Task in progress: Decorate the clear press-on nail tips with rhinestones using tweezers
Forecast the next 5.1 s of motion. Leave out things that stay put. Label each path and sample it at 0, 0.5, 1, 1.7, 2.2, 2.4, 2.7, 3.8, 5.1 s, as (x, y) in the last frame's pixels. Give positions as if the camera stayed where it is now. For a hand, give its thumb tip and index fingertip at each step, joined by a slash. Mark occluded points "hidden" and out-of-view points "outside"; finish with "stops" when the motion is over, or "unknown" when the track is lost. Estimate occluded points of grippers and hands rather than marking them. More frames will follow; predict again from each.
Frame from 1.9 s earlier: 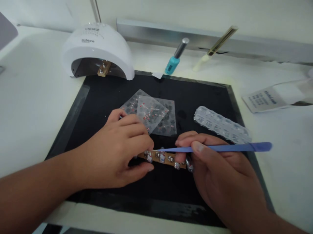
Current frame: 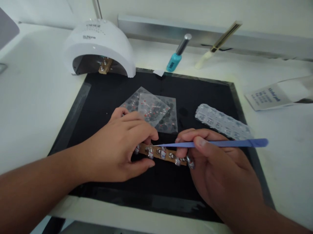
purple tweezers: (211, 144) (212, 145) (212, 147) (213, 146) (213, 147) (213, 147) (214, 147) (223, 144) (254, 133)
left hand: (177, 155)/(180, 144) (176, 154)/(182, 143) (176, 155)/(181, 144) (177, 154)/(177, 148) (178, 155)/(176, 151) (178, 154)/(176, 150) (178, 155)/(176, 152) (176, 158)/(178, 145) (167, 126)/(181, 130)
right hand: (215, 134)/(213, 142) (215, 134)/(212, 140) (216, 138)/(213, 142) (216, 137)/(212, 142) (216, 138)/(212, 142) (214, 137)/(212, 141) (215, 139)/(211, 141) (227, 138)/(225, 140) (262, 120)/(260, 129)

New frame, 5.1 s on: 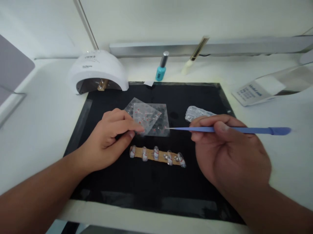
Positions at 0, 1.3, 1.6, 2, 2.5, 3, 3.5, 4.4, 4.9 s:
purple tweezers: (227, 130) (206, 121) (203, 121) (209, 119) (206, 117) (194, 122) (190, 125) (246, 138) (241, 135)
clear nail sticker sheet: (140, 116) (131, 118) (129, 117) (131, 120) (136, 119) (139, 121) (139, 118) (173, 154) (166, 150)
left hand: (160, 132)/(173, 134) (163, 128)/(164, 107) (159, 125)/(163, 107) (158, 121)/(158, 105) (164, 133)/(167, 110) (165, 131)/(170, 113) (168, 130)/(171, 105) (171, 166)/(171, 109) (170, 169)/(178, 138)
right hand: (232, 119)/(230, 126) (241, 113)/(236, 118) (238, 112)/(233, 118) (244, 111)/(238, 117) (236, 109)/(234, 114) (221, 116)/(216, 120) (217, 120)/(208, 126) unknown

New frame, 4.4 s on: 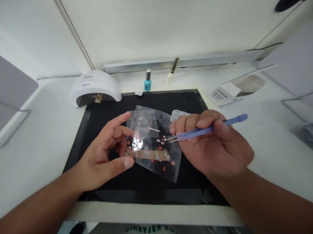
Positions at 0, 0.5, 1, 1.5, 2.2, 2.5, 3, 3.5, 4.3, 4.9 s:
purple tweezers: (205, 131) (204, 130) (206, 131) (217, 140) (234, 150) (239, 152) (238, 162) (229, 174) (228, 186) (215, 164)
clear nail sticker sheet: (154, 143) (151, 141) (149, 141) (153, 146) (153, 146) (154, 146) (151, 142) (148, 134) (147, 133) (146, 132)
left hand: (160, 159)/(157, 115) (161, 162)/(163, 136) (162, 159)/(165, 141) (160, 163)/(168, 153) (162, 165)/(171, 160) (163, 166)/(172, 160) (161, 163)/(168, 156) (158, 157)/(165, 153) (164, 160)/(170, 147) (166, 158)/(173, 144)
right hand: (244, 119)/(235, 130) (235, 119)/(227, 131) (243, 116)/(230, 127) (255, 132)/(236, 137) (266, 146)/(237, 153) (269, 151)/(239, 155) (262, 170)/(229, 169) (240, 183)/(216, 181) (221, 186)/(203, 181) (227, 164)/(206, 159)

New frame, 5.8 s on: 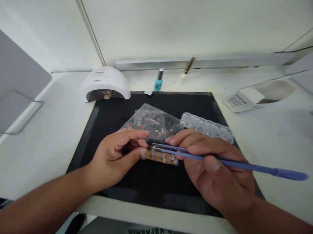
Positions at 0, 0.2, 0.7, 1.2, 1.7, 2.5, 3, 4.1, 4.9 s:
purple tweezers: (225, 162) (222, 161) (224, 164) (215, 166) (209, 165) (208, 165) (209, 165) (208, 164) (209, 144)
clear nail sticker sheet: (152, 126) (152, 126) (152, 129) (154, 134) (156, 135) (158, 135) (158, 135) (158, 134) (138, 115)
left hand: (172, 150)/(178, 135) (172, 148)/(178, 137) (172, 148)/(177, 140) (171, 151)/(177, 143) (171, 150)/(177, 145) (170, 150)/(177, 147) (170, 152)/(177, 148) (171, 153)/(177, 145) (153, 125)/(151, 114)
right hand: (233, 159)/(218, 154) (230, 157)/(215, 153) (227, 158)/(212, 153) (224, 165)/(207, 159) (218, 167)/(203, 160) (216, 166)/(201, 159) (221, 170)/(204, 163) (221, 167)/(205, 160) (213, 140)/(203, 140)

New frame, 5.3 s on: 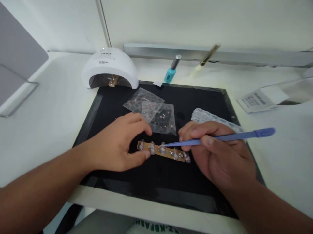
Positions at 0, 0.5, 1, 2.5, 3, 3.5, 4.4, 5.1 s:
purple tweezers: (218, 139) (199, 122) (192, 119) (193, 117) (193, 117) (195, 118) (198, 112) (197, 111)
left hand: (173, 149)/(177, 138) (180, 155)/(180, 146) (180, 161)/(182, 145) (176, 160)/(180, 153) (177, 161)/(182, 153) (177, 159)/(181, 154) (177, 156)/(180, 153) (182, 158)/(182, 152)
right hand: (229, 137)/(221, 140) (216, 121)/(208, 124) (199, 119)/(197, 123) (193, 123)/(193, 126) (193, 124)/(193, 126) (192, 124)/(193, 127) (210, 110)/(207, 113) (212, 109)/(207, 112)

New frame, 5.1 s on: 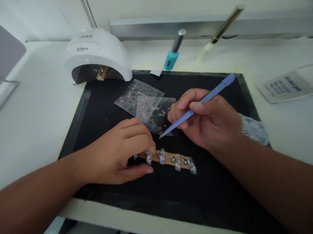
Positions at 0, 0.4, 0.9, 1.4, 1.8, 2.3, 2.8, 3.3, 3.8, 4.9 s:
purple tweezers: (197, 107) (198, 107) (198, 107) (195, 110) (191, 118) (193, 120) (193, 120) (194, 122) (195, 122) (199, 126)
left hand: (180, 166)/(179, 160) (178, 166)/(174, 162) (180, 166)/(175, 161) (179, 165)/(171, 162) (178, 166)/(174, 153) (178, 165)/(174, 155) (178, 165)/(174, 154) (178, 163)/(173, 156) (178, 162)/(174, 154) (180, 161)/(171, 156)
right hand: (217, 104)/(210, 109) (215, 105)/(210, 109) (215, 106)/(212, 109) (211, 109)/(210, 113) (198, 123)/(199, 127) (197, 125)/(199, 130) (196, 123)/(199, 131) (198, 123)/(201, 134) (197, 123)/(200, 132) (203, 123)/(202, 133)

